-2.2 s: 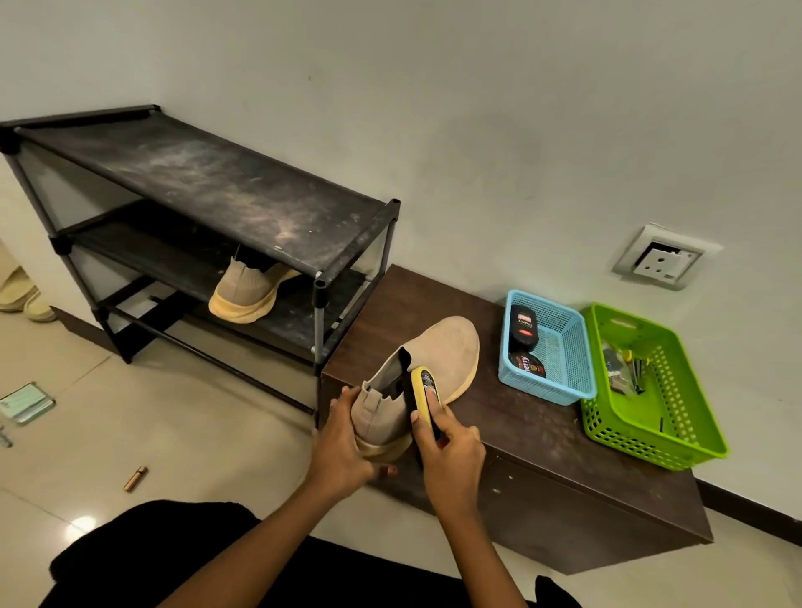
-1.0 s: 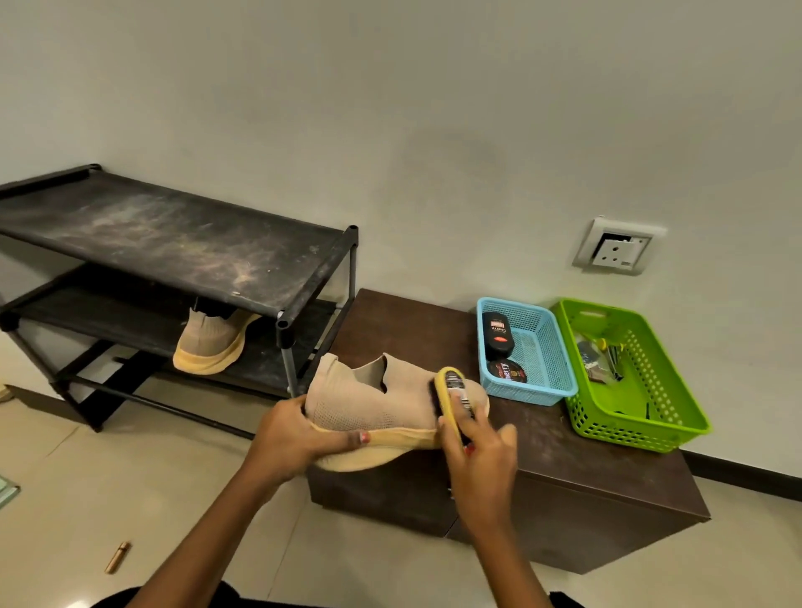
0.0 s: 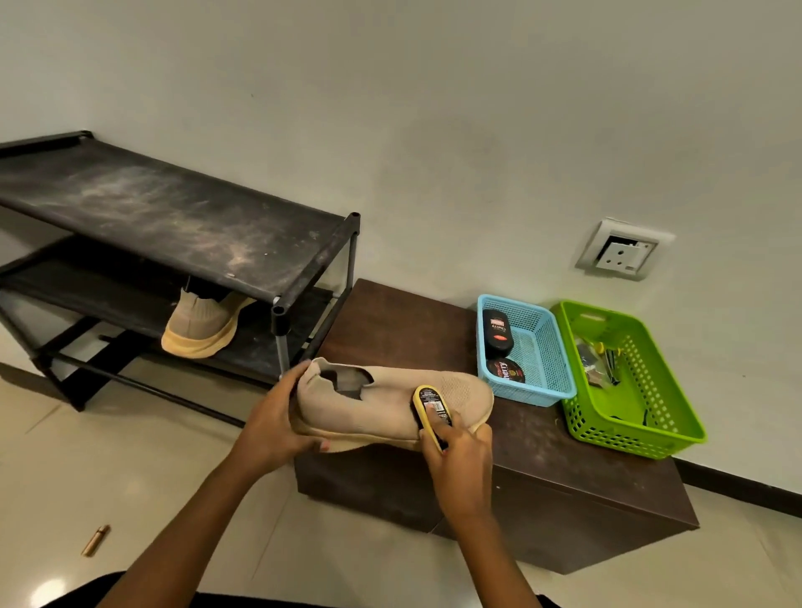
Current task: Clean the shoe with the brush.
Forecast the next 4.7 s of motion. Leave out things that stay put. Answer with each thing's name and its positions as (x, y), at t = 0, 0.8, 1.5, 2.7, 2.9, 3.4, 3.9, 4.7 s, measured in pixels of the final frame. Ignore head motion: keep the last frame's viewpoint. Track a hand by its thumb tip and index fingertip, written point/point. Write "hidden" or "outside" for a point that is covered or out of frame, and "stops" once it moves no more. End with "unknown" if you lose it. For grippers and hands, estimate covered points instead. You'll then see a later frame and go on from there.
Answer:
beige slip-on shoe: (390, 407) (401, 404) (395, 395) (388, 372) (391, 363) (389, 383) (369, 405) (370, 395)
yellow shoe brush with black bristles: (434, 416) (453, 412) (445, 402) (440, 365) (417, 374) (425, 386) (396, 404) (406, 386)
left hand: (337, 449)/(313, 368) (379, 411)/(387, 358) (350, 422)/(380, 355) (344, 434)/(374, 353) (343, 438)/(376, 353) (335, 432)/(359, 350) (326, 430)/(353, 362) (324, 425)/(347, 354)
right hand: (421, 427)/(426, 401) (447, 424)/(461, 391) (439, 413)/(453, 383) (420, 388)/(428, 352) (403, 404)/(400, 371) (416, 412)/(409, 381) (395, 426)/(386, 405) (395, 410)/(388, 388)

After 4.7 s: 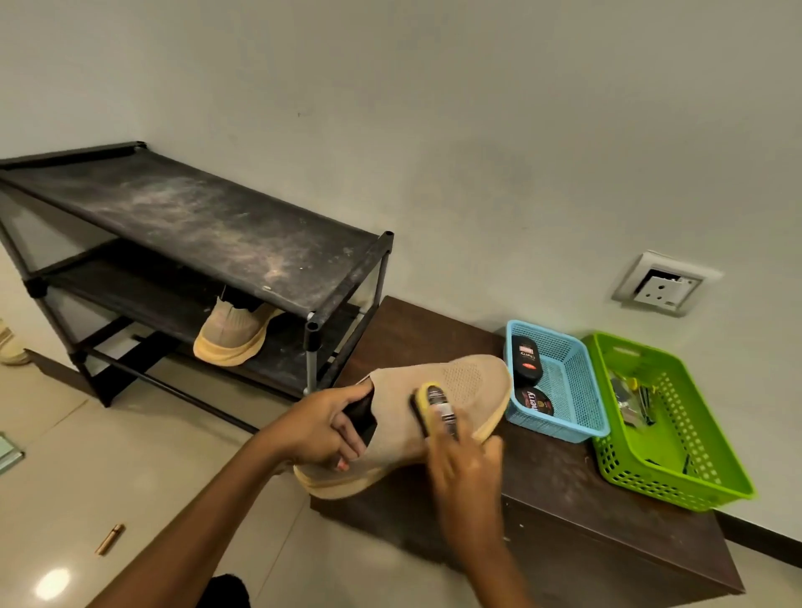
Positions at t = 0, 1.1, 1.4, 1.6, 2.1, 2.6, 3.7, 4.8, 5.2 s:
beige slip-on shoe: (399, 420) (407, 421) (406, 424) (396, 428) (383, 437) (390, 434) (395, 407) (401, 436) (405, 443)
yellow shoe brush with black bristles: (436, 414) (458, 409) (482, 407) (424, 420) (401, 416) (415, 406) (410, 435) (441, 430) (477, 422)
left hand: (351, 447)/(377, 375) (355, 448)/(383, 376) (357, 453)/(384, 380) (359, 459)/(392, 389) (356, 467)/(388, 400) (350, 465)/(385, 395) (364, 451)/(393, 415) (382, 448)/(397, 364) (383, 470)/(403, 378)
right hand: (425, 438)/(417, 414) (446, 436)/(448, 413) (469, 422)/(465, 404) (423, 440)/(420, 418) (409, 439)/(403, 416) (413, 432)/(406, 404) (407, 472)/(406, 430) (430, 452)/(432, 411) (460, 436)/(466, 401)

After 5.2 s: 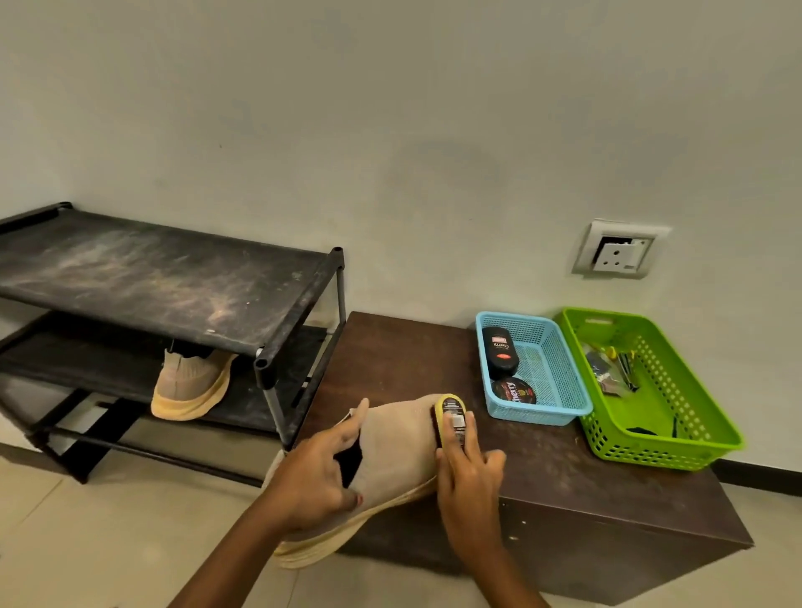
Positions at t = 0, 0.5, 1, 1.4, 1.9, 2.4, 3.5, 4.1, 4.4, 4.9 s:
beige slip-on shoe: (380, 466) (370, 467) (351, 478) (351, 478) (400, 416) (409, 431) (383, 443) (375, 427) (390, 437) (382, 447)
yellow shoe brush with black bristles: (452, 427) (412, 439) (378, 447) (466, 401) (464, 407) (463, 414) (422, 452) (401, 435) (442, 436) (457, 446)
left hand: (361, 500)/(367, 397) (348, 502)/(361, 406) (331, 504)/(356, 413) (318, 500)/(350, 409) (345, 486)/(400, 385) (379, 491)/(357, 452) (398, 479)/(337, 435) (385, 470)/(357, 376) (391, 467)/(360, 369) (387, 477)/(361, 365)
right hand: (438, 446)/(438, 407) (412, 471)/(401, 428) (390, 479)/(376, 447) (455, 415)/(453, 385) (449, 405)/(472, 379) (454, 428)/(475, 389) (402, 488)/(415, 434) (387, 464)/(398, 403) (441, 452)/(446, 420) (454, 452)/(464, 418)

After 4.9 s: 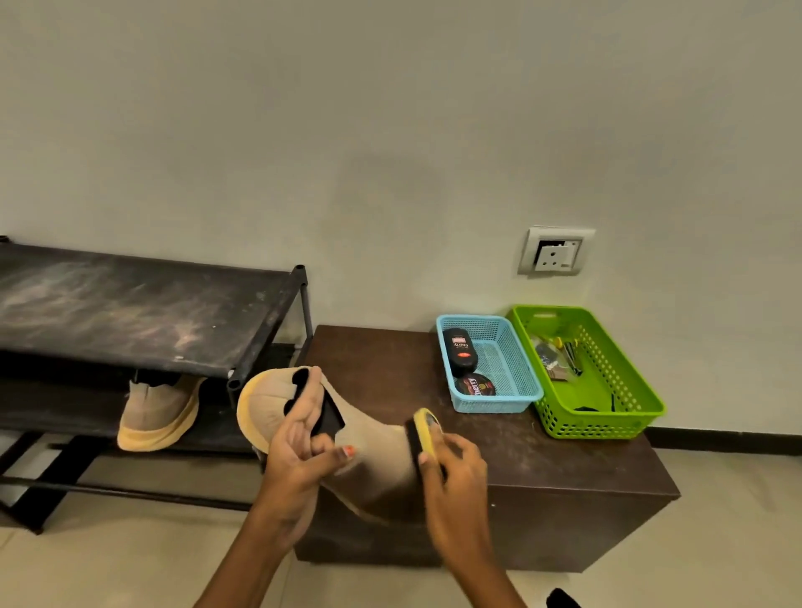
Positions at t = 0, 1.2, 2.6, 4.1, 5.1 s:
beige slip-on shoe: (357, 449) (358, 445) (353, 427) (338, 456) (368, 449)
yellow shoe brush with black bristles: (425, 441) (436, 448) (439, 437) (386, 449) (448, 384)
left hand: (363, 474)/(332, 376) (358, 427)/(336, 359) (354, 385)/(393, 354) (362, 482)/(336, 410) (357, 409)/(364, 416)
right hand: (423, 447)/(430, 415) (422, 447)/(429, 443) (443, 428)/(440, 414) (376, 481)/(377, 433) (433, 412)/(444, 371)

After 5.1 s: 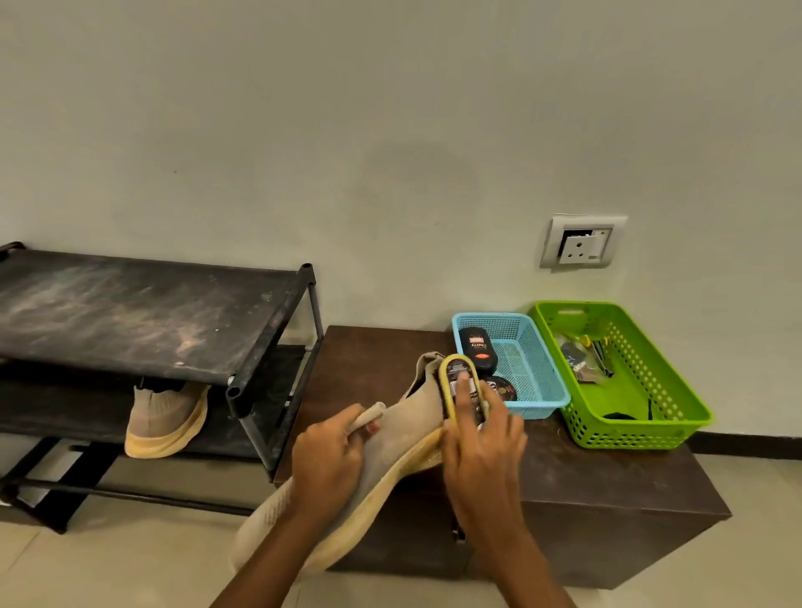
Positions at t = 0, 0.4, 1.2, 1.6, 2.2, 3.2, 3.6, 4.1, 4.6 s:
beige slip-on shoe: (376, 461) (378, 470) (373, 462) (373, 474) (366, 450) (401, 439) (399, 446) (407, 460) (400, 471)
yellow shoe brush with black bristles: (462, 391) (414, 418) (478, 390) (495, 421) (459, 439) (461, 442) (476, 450) (459, 453) (454, 460)
left hand: (363, 418)/(372, 424) (367, 421)/(378, 424) (360, 416)/(372, 420) (374, 425)/(378, 436) (328, 402)/(342, 421) (387, 421)/(363, 371) (376, 390)/(368, 401) (391, 431)/(375, 443) (385, 470)/(385, 453)
right hand: (447, 422)/(458, 377) (413, 453)/(414, 410) (482, 417)/(494, 373) (495, 424)/(501, 383) (464, 450)/(475, 402) (465, 452)/(470, 413) (481, 451)/(480, 416) (453, 468)/(470, 423) (446, 472)/(461, 424)

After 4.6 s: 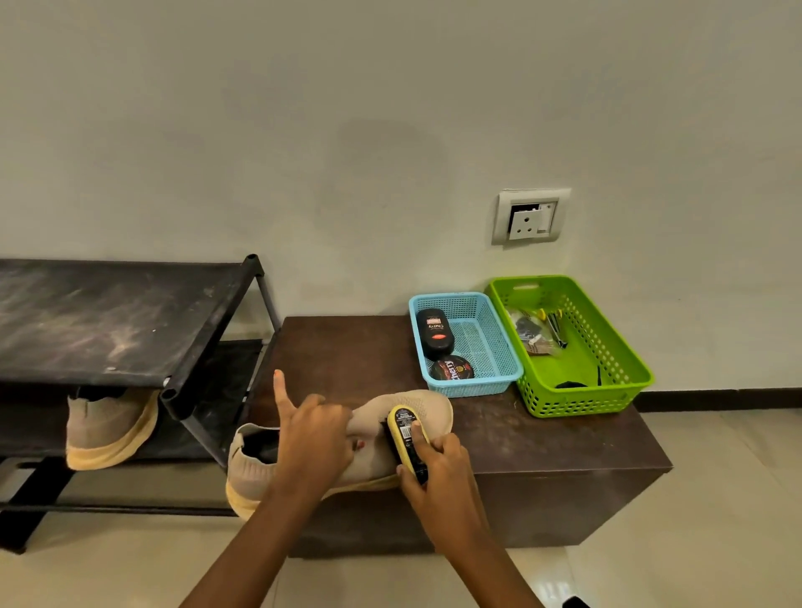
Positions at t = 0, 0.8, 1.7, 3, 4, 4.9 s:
beige slip-on shoe: (356, 458) (333, 472) (334, 481) (350, 465) (367, 448) (363, 448)
yellow shoe brush with black bristles: (407, 441) (409, 452) (396, 438) (450, 421) (409, 448) (452, 449)
left hand: (342, 458)/(339, 442) (377, 446)/(374, 428) (363, 522)/(371, 475) (345, 406)/(356, 414) (339, 440)/(366, 395) (358, 581)/(286, 498)
right hand: (399, 454)/(414, 406) (394, 490)/(399, 445) (399, 462)/(398, 424) (442, 440)/(463, 400) (393, 442)/(389, 451) (475, 427)/(445, 429)

